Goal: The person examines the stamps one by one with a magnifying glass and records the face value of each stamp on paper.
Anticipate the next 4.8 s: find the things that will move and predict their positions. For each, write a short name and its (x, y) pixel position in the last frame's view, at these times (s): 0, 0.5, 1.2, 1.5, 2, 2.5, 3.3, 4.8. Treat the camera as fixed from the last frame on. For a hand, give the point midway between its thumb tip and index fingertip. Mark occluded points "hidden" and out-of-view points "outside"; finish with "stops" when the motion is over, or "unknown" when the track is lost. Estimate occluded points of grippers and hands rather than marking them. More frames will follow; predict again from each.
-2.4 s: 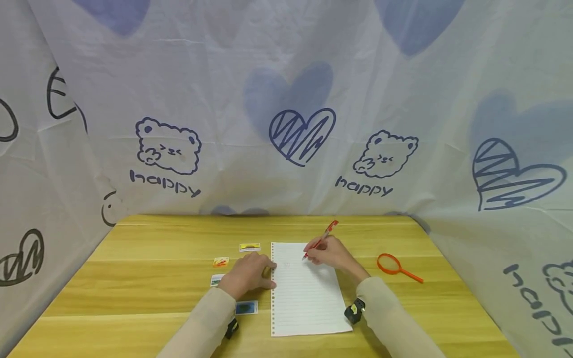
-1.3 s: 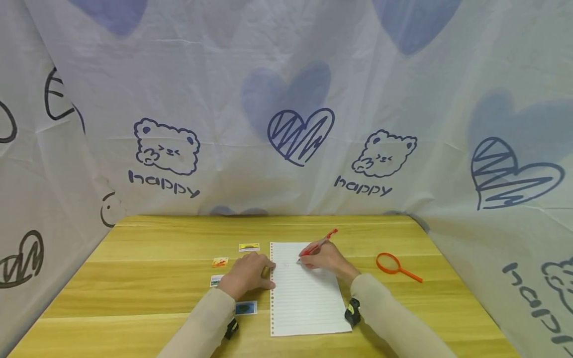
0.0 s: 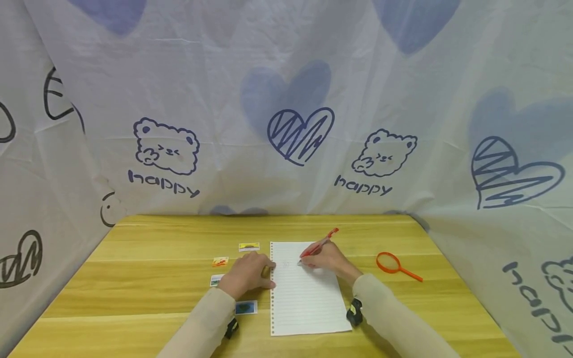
red pen: (319, 245) (319, 245) (319, 245) (320, 245) (323, 245) (322, 245) (323, 244) (334, 247)
right hand: (300, 255) (299, 256) (301, 254) (301, 256) (303, 255) (303, 256) (304, 252) (320, 247)

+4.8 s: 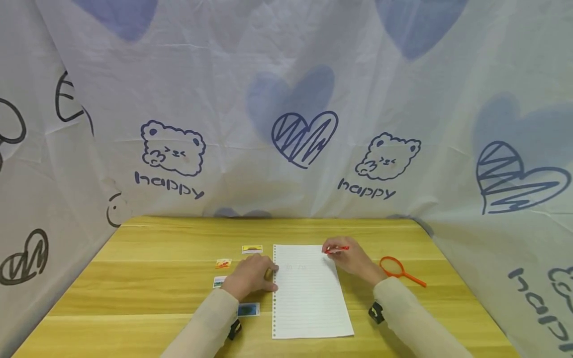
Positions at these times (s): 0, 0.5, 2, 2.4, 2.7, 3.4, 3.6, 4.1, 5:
red pen: (337, 250) (340, 262) (354, 276) (358, 279) stops
right hand: (323, 249) (330, 249) (347, 254) (350, 256) (350, 258) stops

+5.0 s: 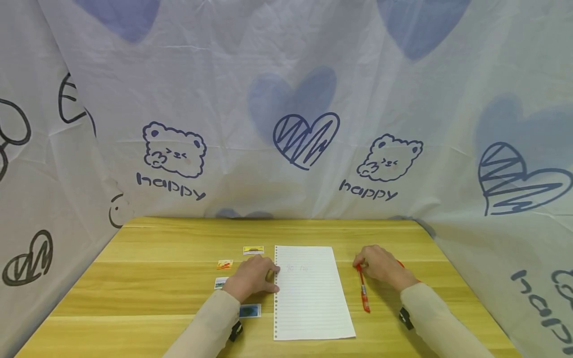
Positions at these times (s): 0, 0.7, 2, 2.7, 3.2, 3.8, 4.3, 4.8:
left hand: (278, 275) (278, 275) (251, 245) stops
right hand: (352, 263) (352, 257) (381, 256) (400, 264) (403, 271) (401, 273) (400, 269) (390, 262)

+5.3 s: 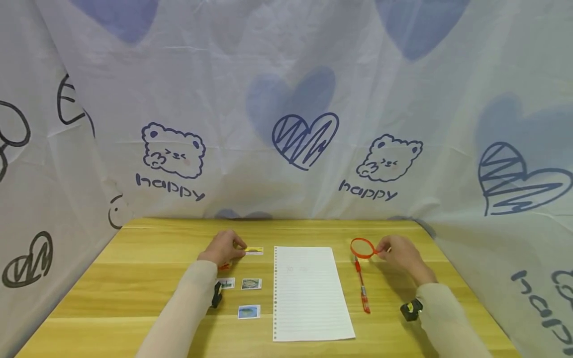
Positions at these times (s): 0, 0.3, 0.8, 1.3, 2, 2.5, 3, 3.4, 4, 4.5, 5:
orange magnifying glass: (373, 252) (361, 247) (339, 244) (322, 243) (303, 245) (292, 245) (283, 247) (277, 248) (273, 249) stops
right hand: (371, 251) (359, 246) (340, 243) (324, 240) (306, 243) (294, 244) (285, 244) (280, 244) stops

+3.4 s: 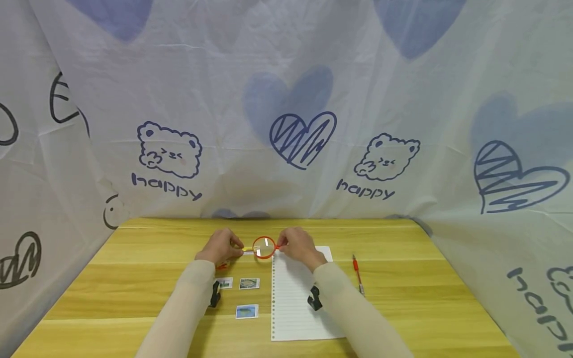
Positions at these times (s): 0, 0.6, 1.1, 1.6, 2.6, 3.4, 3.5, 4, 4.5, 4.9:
orange magnifying glass: (275, 248) (271, 249) (270, 250) (270, 251) (270, 250) (281, 249) (285, 249) (304, 249) (319, 251) (336, 253)
right hand: (278, 244) (273, 245) (273, 245) (274, 246) (274, 246) (283, 246) (287, 246) (305, 247) (320, 249) (335, 250)

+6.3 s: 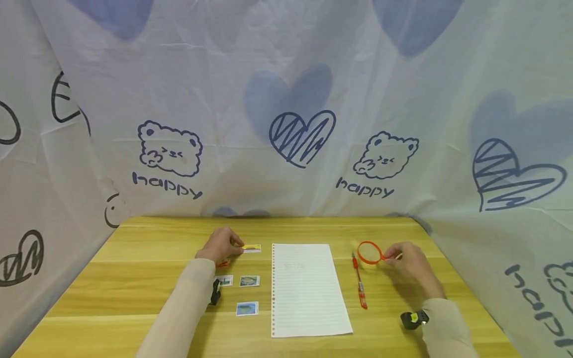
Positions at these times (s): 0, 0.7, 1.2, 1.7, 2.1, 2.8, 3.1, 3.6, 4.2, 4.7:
orange magnifying glass: (381, 258) (396, 264) (399, 267) stops
left hand: (244, 245) (244, 245) (244, 245) (244, 246) (244, 245) (257, 240) (271, 255) (277, 271) (277, 275) (277, 275)
right hand: (378, 257) (393, 263) (396, 266) (398, 268) (398, 270) (378, 257) (363, 257) (350, 261) stops

